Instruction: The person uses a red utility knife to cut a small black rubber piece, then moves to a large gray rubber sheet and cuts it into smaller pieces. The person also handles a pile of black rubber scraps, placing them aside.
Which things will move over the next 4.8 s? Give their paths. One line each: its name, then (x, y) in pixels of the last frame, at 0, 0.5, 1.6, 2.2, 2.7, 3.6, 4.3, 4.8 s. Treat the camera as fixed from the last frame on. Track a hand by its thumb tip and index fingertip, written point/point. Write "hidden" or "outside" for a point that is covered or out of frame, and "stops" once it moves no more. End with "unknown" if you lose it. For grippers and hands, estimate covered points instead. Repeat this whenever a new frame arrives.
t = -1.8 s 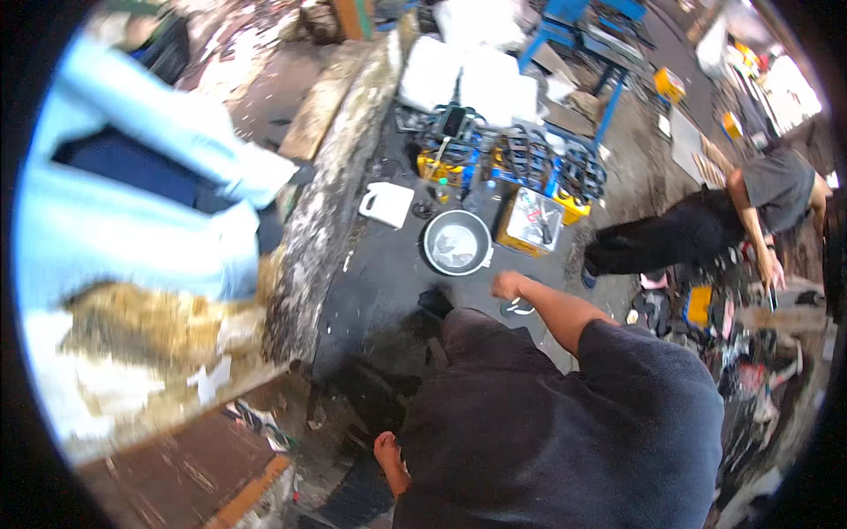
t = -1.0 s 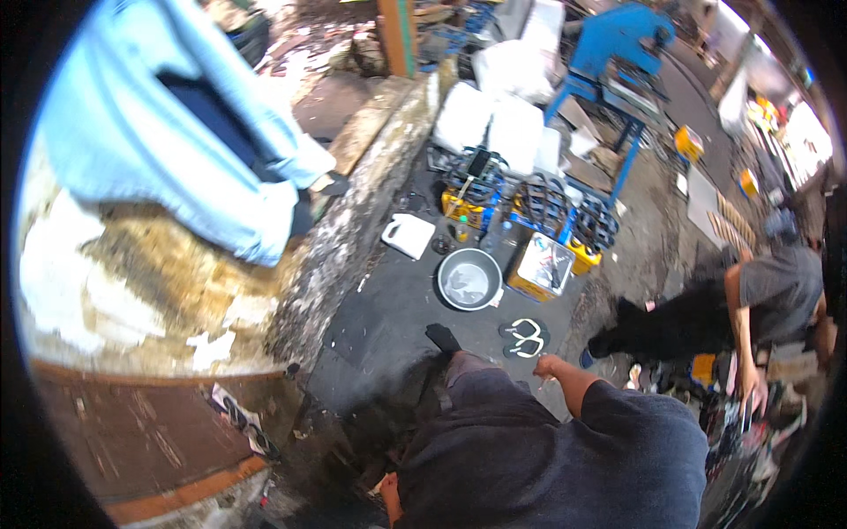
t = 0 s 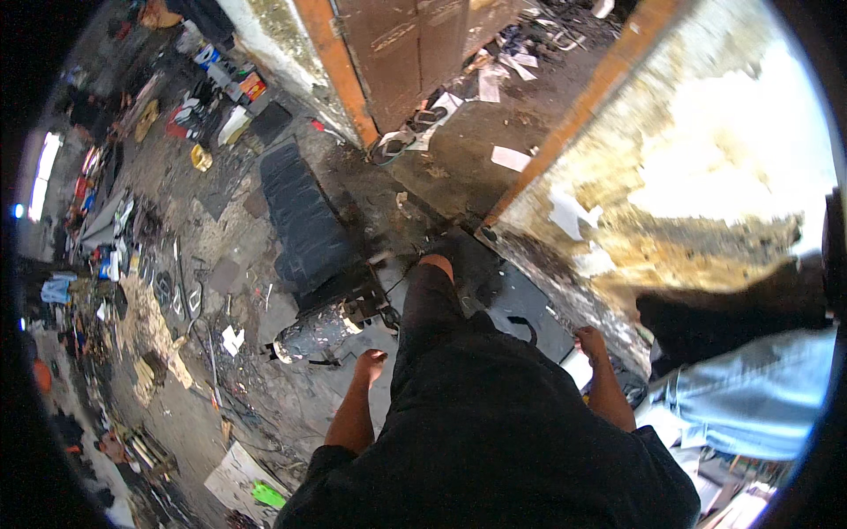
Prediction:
red utility knife: (320, 127) (320, 127) (322, 129) (240, 161) (209, 171) (244, 181) (376, 353) (434, 432)
left hand: (388, 356)/(386, 356) (349, 263)/(352, 268) (354, 267)/(358, 274) (267, 169)/(263, 174) (237, 176)/(236, 184) (265, 185)/(265, 193) (382, 334)/(385, 329) (442, 403)/(447, 387)
right hand: (573, 333)/(574, 333) (473, 213)/(474, 217) (327, 136)/(330, 129) (257, 173)/(258, 169) (224, 179)/(223, 176) (255, 184)/(251, 192) (379, 343)/(366, 348) (437, 407)/(433, 419)

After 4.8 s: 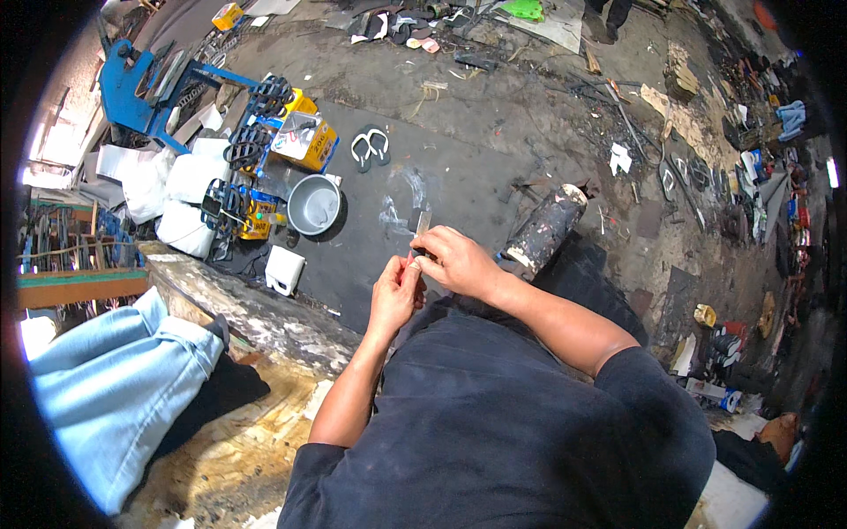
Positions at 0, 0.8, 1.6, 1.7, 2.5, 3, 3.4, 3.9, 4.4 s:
red utility knife: (416, 249) (422, 69) (400, 21) (398, 18) (400, 18) (455, 34) (513, 47) (542, 127) (536, 157)
left hand: (416, 260)/(417, 275) (426, 72)/(420, 80) (400, 24)/(399, 33) (400, 24)/(399, 32) (401, 20)/(398, 27) (449, 34)/(442, 38) (502, 45)/(495, 42) (533, 120)/(534, 119) (529, 146)/(534, 147)
right hand: (421, 262)/(419, 244) (424, 58)/(436, 56) (398, 14)/(414, 17) (397, 14)/(413, 17) (401, 11)/(414, 24) (455, 30)/(454, 47) (516, 43)/(503, 58) (548, 127)/(537, 135) (541, 158)/(528, 160)

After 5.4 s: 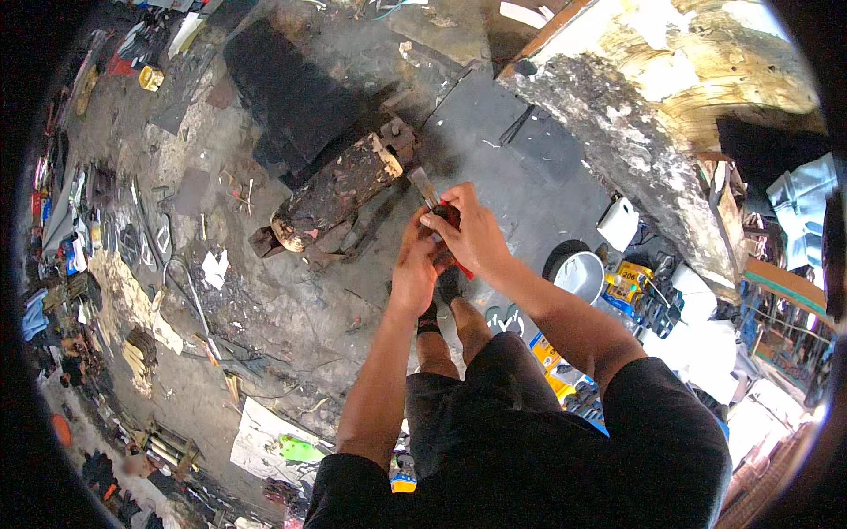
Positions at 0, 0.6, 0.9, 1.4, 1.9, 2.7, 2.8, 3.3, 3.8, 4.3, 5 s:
red utility knife: (441, 220) (471, 243) (462, 276) (441, 335) (416, 371) (456, 372) (456, 367) (458, 362) (455, 362) (443, 356) (441, 362)
left hand: (436, 238)/(429, 208) (466, 273)/(457, 237) (463, 307)/(450, 268) (434, 355)/(434, 319) (420, 383)/(417, 346) (447, 384)/(454, 342) (454, 381)/(463, 342) (452, 377)/(466, 350) (448, 370)/(449, 328) (439, 366)/(447, 327) (436, 378)/(446, 337)
right hand: (431, 218)/(447, 197) (466, 251)/(484, 227) (466, 286)/(483, 254) (443, 347)/(455, 317) (428, 406)/(431, 383) (463, 404)/(474, 387) (462, 396)/(473, 381) (459, 398)/(458, 382) (468, 395)/(475, 373) (449, 396)/(454, 376) (449, 402)/(445, 386)

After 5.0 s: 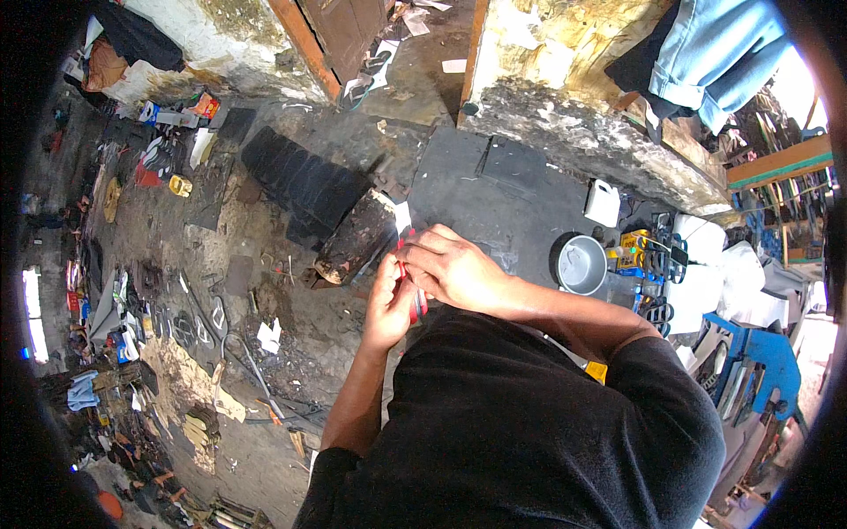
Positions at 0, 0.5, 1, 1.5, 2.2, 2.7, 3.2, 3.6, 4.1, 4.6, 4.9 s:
left hand: (413, 273)/(410, 245) (416, 278)/(419, 254) (414, 279)/(419, 259) (413, 278)/(419, 261) (412, 278)/(418, 264) (413, 276)/(418, 263) (415, 278)/(421, 264) (413, 280)/(418, 262) (410, 276)/(414, 267) (407, 276)/(409, 255) (406, 276)/(401, 251)

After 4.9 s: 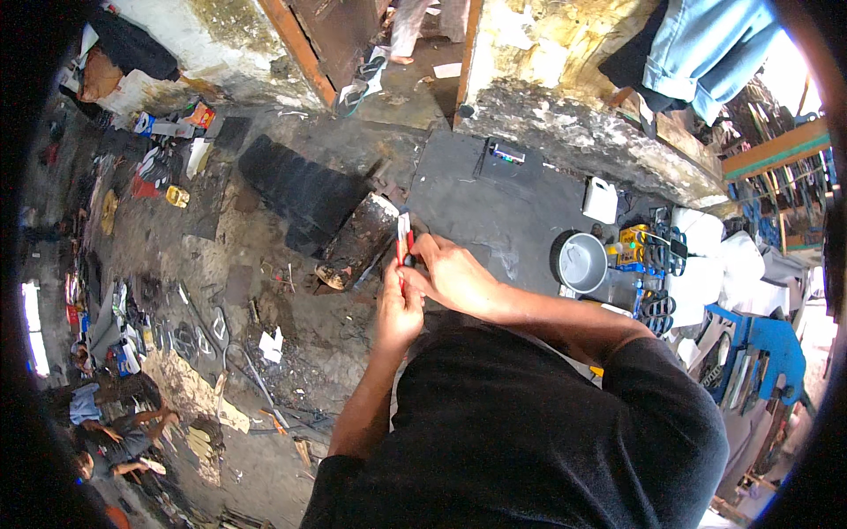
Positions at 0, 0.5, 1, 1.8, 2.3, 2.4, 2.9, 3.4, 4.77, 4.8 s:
red utility knife: (405, 251) (408, 257) (416, 246) (424, 217) (416, 219) (415, 216) (410, 201) stops
left hand: (413, 276)/(407, 251) (415, 279)/(409, 261) (426, 260)/(423, 254) (437, 230)/(425, 223) (432, 229)/(421, 227) (433, 228)/(421, 225) (430, 217)/(428, 212) (430, 216)/(426, 209) (447, 265)/(434, 259) (447, 267)/(434, 261)
right hand: (409, 270)/(422, 251) (406, 264)/(421, 258) (418, 253)/(429, 247) (424, 217)/(434, 228) (417, 222)/(425, 220) (417, 219)/(425, 215) (413, 205)/(417, 196) stops

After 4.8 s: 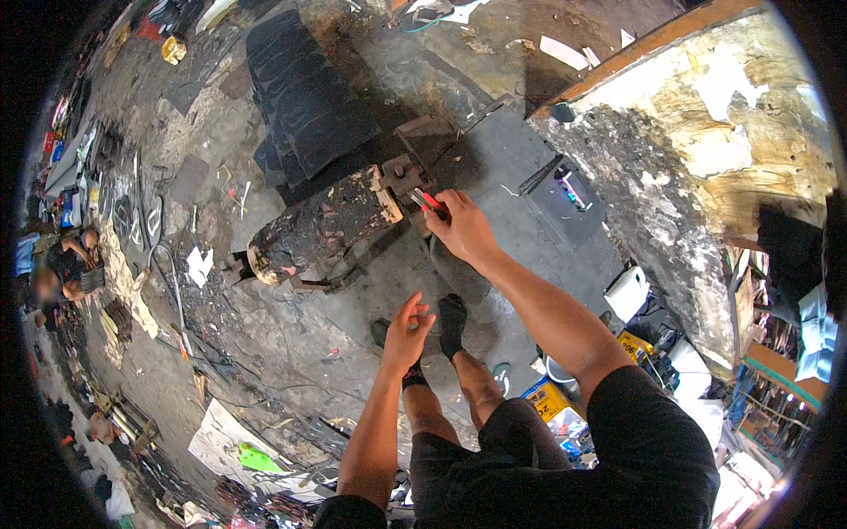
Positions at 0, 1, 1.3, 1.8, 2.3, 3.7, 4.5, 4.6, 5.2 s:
red utility knife: (431, 204) (448, 327) (481, 401) (491, 455) (520, 482) outside outside outside outside
left hand: (431, 318)/(419, 295) (456, 359)/(453, 326) (474, 416)/(474, 389) (460, 457)/(483, 436) (488, 485)/(508, 467) outside outside outside outside
right hand: (429, 213)/(440, 201) (442, 341)/(472, 308) (479, 437)/(497, 415) (482, 492)/(503, 478) (510, 507)/(527, 490) outside outside outside outside

